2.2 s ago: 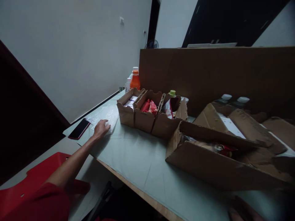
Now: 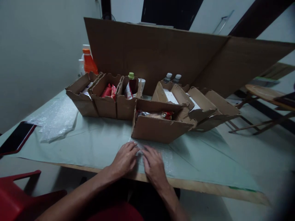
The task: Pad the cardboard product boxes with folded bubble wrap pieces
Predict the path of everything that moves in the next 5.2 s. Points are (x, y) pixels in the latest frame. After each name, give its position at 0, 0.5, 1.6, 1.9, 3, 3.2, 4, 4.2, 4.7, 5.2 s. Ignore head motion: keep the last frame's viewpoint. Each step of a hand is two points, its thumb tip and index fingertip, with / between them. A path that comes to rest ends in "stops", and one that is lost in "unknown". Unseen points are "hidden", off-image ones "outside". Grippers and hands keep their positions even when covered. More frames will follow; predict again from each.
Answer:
bubble wrap piece: (144, 155) (154, 158) (150, 157) (143, 162) (115, 145) (115, 144) (116, 146) (115, 145) (117, 149) (117, 152)
left hand: (133, 157)/(141, 152) (133, 157)/(138, 151) (125, 156)/(128, 146) (118, 157)/(123, 145) (107, 155)/(111, 149) (106, 154)/(111, 146) (107, 153)/(110, 146) (107, 155)/(110, 147) (110, 148)/(112, 141) (116, 153)/(118, 149)
right hand: (146, 156)/(139, 151) (179, 168)/(175, 162) (167, 160)/(166, 150) (160, 170)/(158, 156) (124, 162)/(124, 152) (123, 164)/(116, 158) (122, 157)/(119, 151) (120, 158)/(115, 154) (120, 159)/(117, 152) (120, 157)/(119, 155)

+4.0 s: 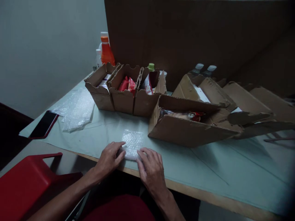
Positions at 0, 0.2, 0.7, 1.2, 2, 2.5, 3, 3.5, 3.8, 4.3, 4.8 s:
bubble wrap piece: (132, 145) (131, 144) (133, 148) (134, 153) (167, 171) (183, 151) (197, 135) (209, 131) stops
cardboard box with rice cracker pack: (189, 123) (189, 123) (189, 123) (189, 123) (189, 123) (196, 124) (194, 122) (202, 118) (189, 126) (164, 138) (171, 160)
left hand: (123, 151)/(125, 144) (123, 154)/(126, 146) (126, 146)/(127, 139) (134, 154)/(134, 149) (158, 142)/(169, 131) (176, 131)/(184, 133) (177, 132)/(184, 133) (164, 127)/(169, 105) (165, 132)/(155, 114) (145, 141)/(134, 129) (145, 158)/(136, 138)
right hand: (139, 158)/(136, 151) (136, 158)/(132, 154) (137, 159)/(133, 152) (137, 158)/(135, 155) (172, 170)/(168, 167) unknown

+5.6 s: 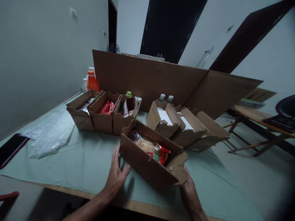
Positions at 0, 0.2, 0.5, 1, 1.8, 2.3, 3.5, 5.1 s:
cardboard box with rice cracker pack: (151, 157) (152, 154) (156, 146) (156, 146) (146, 126) (145, 116) stops
cardboard box with red and white pouch: (125, 114) (125, 114) (125, 114) (125, 114) (125, 114) (125, 114) (125, 114) (144, 167)
left hand: (127, 162)/(120, 145) (136, 170)/(128, 150) (150, 178)/(140, 152) (149, 182)/(141, 153) (133, 144)/(133, 140) (135, 138)/(134, 133) (119, 168)/(123, 164) (112, 167)/(112, 150)

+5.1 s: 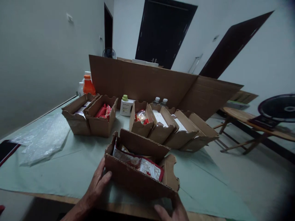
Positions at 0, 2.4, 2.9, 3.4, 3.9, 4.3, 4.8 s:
cardboard box with red and white pouch: (141, 169) (146, 145) stops
bubble wrap piece: hidden (53, 132) (53, 128) (71, 163) (129, 193) (136, 186) (132, 184)
left hand: (109, 170)/(109, 154) (48, 137)/(48, 136) (59, 131)/(57, 135) (91, 165)/(86, 169) (106, 188)/(109, 183) (106, 182)/(113, 177) (109, 170)/(106, 168)

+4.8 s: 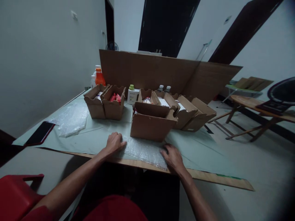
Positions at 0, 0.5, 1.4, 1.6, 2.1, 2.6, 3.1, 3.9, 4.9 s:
bubble wrap piece: (143, 151) (143, 152) (147, 153) (147, 153) (119, 142) (120, 138) (121, 134) (121, 138) (120, 138)
left hand: (124, 141)/(121, 141) (123, 143)/(123, 140) (127, 146)/(123, 144) (126, 148)/(126, 148) (117, 125)/(120, 118) (111, 156)/(119, 141) (114, 143)/(117, 139) (114, 146)/(119, 143) (114, 138)/(114, 135)
right hand: (162, 150)/(162, 148) (163, 150)/(161, 146) (167, 153)/(166, 150) (163, 152)/(163, 155) (124, 161)/(120, 154) (123, 152)/(120, 151) (128, 153)/(124, 147) (127, 146)/(123, 143) (126, 145)/(123, 143)

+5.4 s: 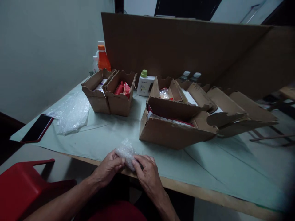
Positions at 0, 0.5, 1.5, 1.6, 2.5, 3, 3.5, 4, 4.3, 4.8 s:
cardboard box with red and white pouch: (175, 125) (175, 125) (181, 124) (181, 123) (178, 119) (184, 119) (174, 126) (148, 125) (179, 150) (150, 136)
bubble wrap piece: (127, 155) (134, 167) (213, 122) (223, 116) (166, 120) (168, 116) stops
left hand: (128, 158)/(128, 152) (131, 161)/(133, 157) (167, 130)/(170, 119) (167, 129)/(169, 122) (166, 128)/(167, 123) (156, 123)/(161, 106) (160, 130)/(151, 116) (133, 136)/(126, 127) (152, 148)/(147, 128) (129, 133)/(129, 120)
right hand: (133, 160)/(130, 160) (139, 171)/(139, 167) unknown

